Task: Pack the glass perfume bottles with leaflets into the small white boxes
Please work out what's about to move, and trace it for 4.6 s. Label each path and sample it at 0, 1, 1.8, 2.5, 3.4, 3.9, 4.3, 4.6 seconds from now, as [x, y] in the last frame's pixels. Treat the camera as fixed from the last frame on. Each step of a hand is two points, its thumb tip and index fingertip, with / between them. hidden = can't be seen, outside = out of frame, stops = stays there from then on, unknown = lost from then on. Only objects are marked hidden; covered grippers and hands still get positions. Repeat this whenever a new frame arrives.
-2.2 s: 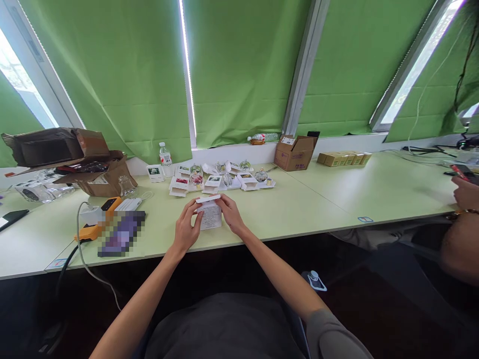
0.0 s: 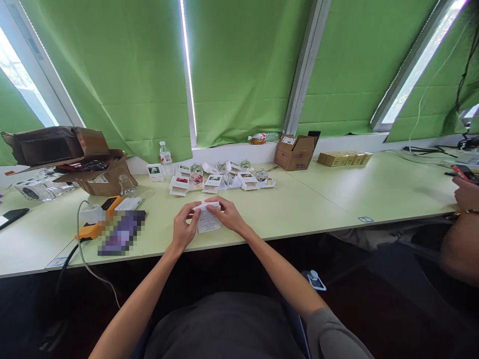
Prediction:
left hand: [200, 211]/[201, 205] [199, 212]/[204, 208] [197, 212]/[202, 206] [199, 214]/[202, 209] [210, 216]/[210, 206] [212, 220]/[203, 204] [207, 214]/[204, 207] [207, 215]/[203, 206]
right hand: [209, 207]/[205, 204] [212, 203]/[204, 203] [212, 203]/[204, 201] [214, 203]/[210, 204] [201, 230]/[199, 203] [208, 227]/[199, 202] [211, 220]/[206, 198] [211, 218]/[207, 197]

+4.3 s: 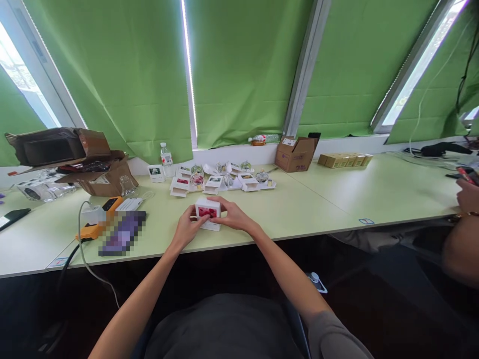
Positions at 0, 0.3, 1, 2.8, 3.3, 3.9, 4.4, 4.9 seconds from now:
small white box with red flower picture: [208, 212] [208, 211] [207, 213] [150, 181] [152, 175] [150, 174] [155, 175] [155, 175]
left hand: [208, 215]/[205, 208] [207, 216]/[204, 207] [205, 219]/[203, 213] [184, 243]/[187, 229] [188, 241]/[188, 228] [185, 248]/[188, 229] [187, 250]/[190, 232] [188, 251]/[193, 233]
right hand: [212, 221]/[207, 199] [211, 219]/[207, 198] [211, 215]/[209, 196] [148, 181]/[150, 180] [155, 173]/[156, 171] [155, 176]/[158, 172] [202, 184]/[201, 181] [266, 194]/[262, 188]

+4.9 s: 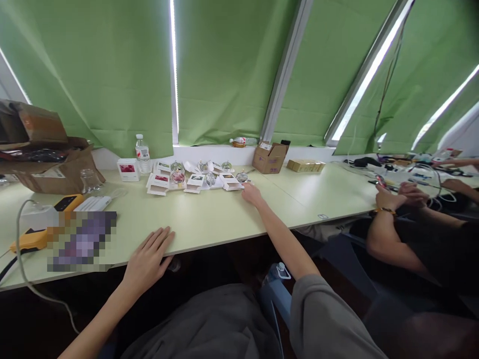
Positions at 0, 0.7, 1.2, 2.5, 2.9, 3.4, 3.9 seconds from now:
small white box with yellow flower picture: [230, 182] [232, 183] [236, 189] [220, 204] [204, 205] [198, 204] [198, 204]
round glass perfume bottle: [242, 177] [244, 179] [248, 184] [236, 199] [222, 200] [219, 200] [218, 198]
white paper leaflet: [243, 185] [246, 188] [250, 194] [237, 210] [223, 212] stops
left hand: [171, 254]/[177, 234] [169, 253]/[178, 234] [170, 253]/[178, 234] [171, 253]/[179, 234] [178, 255]/[180, 234] [188, 254]/[188, 232] [239, 244]/[228, 217]
right hand: [248, 193]/[244, 187] [247, 194]/[247, 194] [252, 200]/[252, 202] [237, 219]/[238, 223] [222, 223]/[223, 227] [221, 216]/[217, 215] [219, 211]/[219, 190]

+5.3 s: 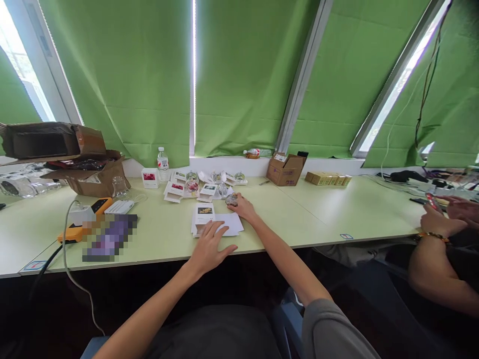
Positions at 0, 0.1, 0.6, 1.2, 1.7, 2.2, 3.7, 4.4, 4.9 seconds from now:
left hand: [235, 248]/[230, 230] [223, 240]/[220, 225] [203, 233]/[202, 222] [200, 226]/[199, 214] [196, 219]/[192, 208] stops
right hand: [229, 207]/[236, 197] [228, 206]/[237, 195] [220, 216]/[217, 212] [212, 216]/[214, 225] [210, 214]/[205, 212] [206, 215]/[204, 206] [207, 222]/[203, 210] [207, 220]/[209, 214] [211, 219]/[217, 200]

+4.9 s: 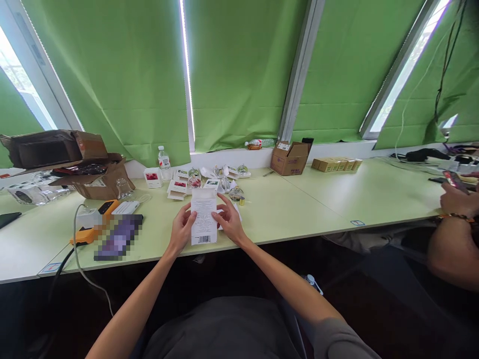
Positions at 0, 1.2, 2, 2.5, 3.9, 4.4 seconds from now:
small white box with yellow flower picture: [204, 215] [205, 210] [204, 210] [200, 209] [203, 206] [204, 204]
left hand: [197, 213]/[196, 203] [199, 214]/[197, 206] [214, 227]/[192, 199] [208, 220]/[192, 198] [194, 211]/[201, 209] [195, 211]/[196, 206]
right hand: [214, 214]/[219, 194] [214, 211]/[210, 204] [212, 212]/[211, 210] [211, 215]/[209, 219] [211, 214]/[212, 201] [212, 214]/[216, 197]

